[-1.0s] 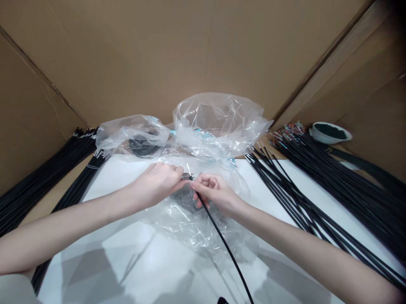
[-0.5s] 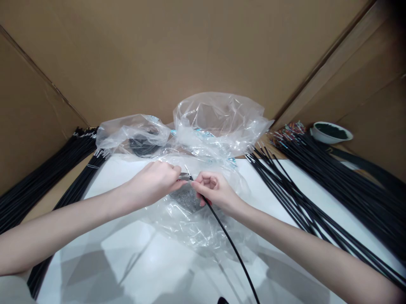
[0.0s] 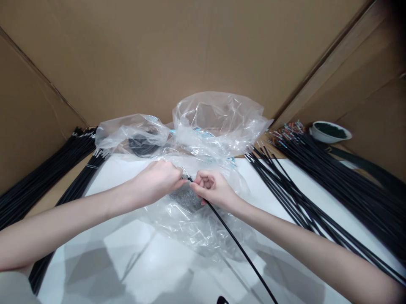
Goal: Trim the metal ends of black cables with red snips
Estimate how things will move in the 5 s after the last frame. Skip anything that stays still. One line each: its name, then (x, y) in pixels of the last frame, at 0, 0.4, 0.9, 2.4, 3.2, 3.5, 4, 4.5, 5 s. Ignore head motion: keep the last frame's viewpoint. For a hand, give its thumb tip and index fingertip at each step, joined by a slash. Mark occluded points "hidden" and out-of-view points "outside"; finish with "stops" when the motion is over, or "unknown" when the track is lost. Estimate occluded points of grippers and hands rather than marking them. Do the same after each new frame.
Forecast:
black cable with metal tip: (235, 239) (233, 240) (246, 245) (239, 245) (235, 243) (233, 238) (231, 241) (236, 238) (231, 239)
red snips: (183, 177) (178, 175) (184, 176) (181, 176) (183, 175) (171, 173) (174, 176) (165, 173) (169, 173)
right hand: (190, 187)/(197, 189) (190, 184)/(197, 187) (191, 186)/(198, 188) (189, 182)/(193, 188) (188, 183)/(194, 187) (192, 177)/(192, 183) (191, 179)/(192, 185) (189, 178)/(185, 183) (187, 179)/(187, 183)

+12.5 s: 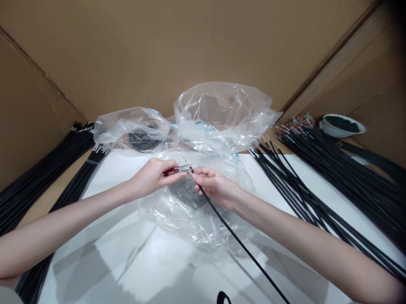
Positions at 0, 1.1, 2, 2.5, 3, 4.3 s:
black cable with metal tip: (237, 239) (241, 236) (240, 238) (234, 236) (230, 236) (227, 236)

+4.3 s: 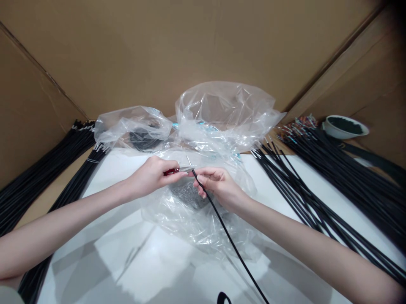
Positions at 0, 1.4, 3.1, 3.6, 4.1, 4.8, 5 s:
black cable with metal tip: (229, 237) (251, 287) outside outside (286, 277) (231, 235) (240, 235)
red snips: (174, 171) (161, 158) (188, 222) (225, 225) (204, 194) (179, 157) (171, 141)
left hand: (186, 175)/(172, 180) (182, 171)/(176, 169) (176, 215)/(177, 213) (211, 211)/(211, 214) unknown
right hand: (196, 177)/(191, 175) (191, 184)/(186, 155) unknown

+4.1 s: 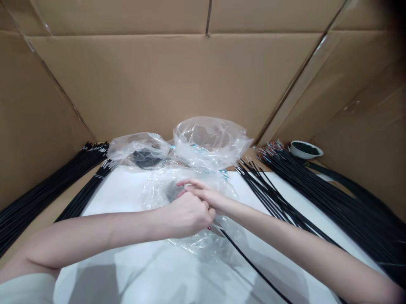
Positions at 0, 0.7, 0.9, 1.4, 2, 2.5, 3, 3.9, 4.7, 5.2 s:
black cable with metal tip: (257, 258) (217, 229) (222, 225) (222, 225) (226, 225) stops
red snips: (196, 198) (177, 170) (171, 158) (161, 171) (165, 179) (168, 176) (162, 170) (178, 207) (185, 211) (180, 204)
right hand: (185, 189)/(180, 186) (189, 184)/(186, 187) (196, 176)/(194, 182) (198, 173)/(197, 181) (207, 174)/(209, 182) stops

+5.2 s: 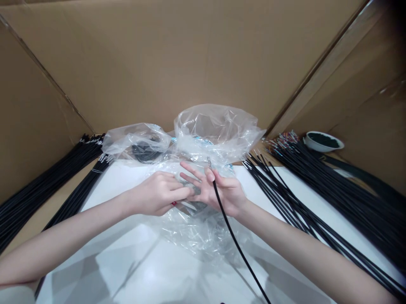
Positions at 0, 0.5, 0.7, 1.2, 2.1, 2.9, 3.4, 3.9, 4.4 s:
black cable with metal tip: (234, 238) (233, 238) (235, 238) (234, 238) (237, 239) (228, 244) (222, 240) stops
red snips: (180, 205) (183, 210) (182, 205) (174, 208) (161, 213) (173, 168) (167, 159) (165, 169) (167, 172)
left hand: (187, 200)/(197, 199) (185, 201)/(205, 201) (183, 199)/(204, 197) (181, 203)/(205, 200) (167, 207)/(188, 200) (194, 172)/(187, 175) (188, 169)/(183, 170) (185, 172)/(181, 173) (188, 174)/(184, 171)
right hand: (211, 171)/(213, 182) (210, 173)/(213, 183) (212, 172)/(214, 182) (217, 174)/(218, 184) (223, 171)/(224, 181) (191, 183)/(184, 188) (192, 187)/(191, 192) (194, 185)/(191, 189) (192, 185)/(191, 187)

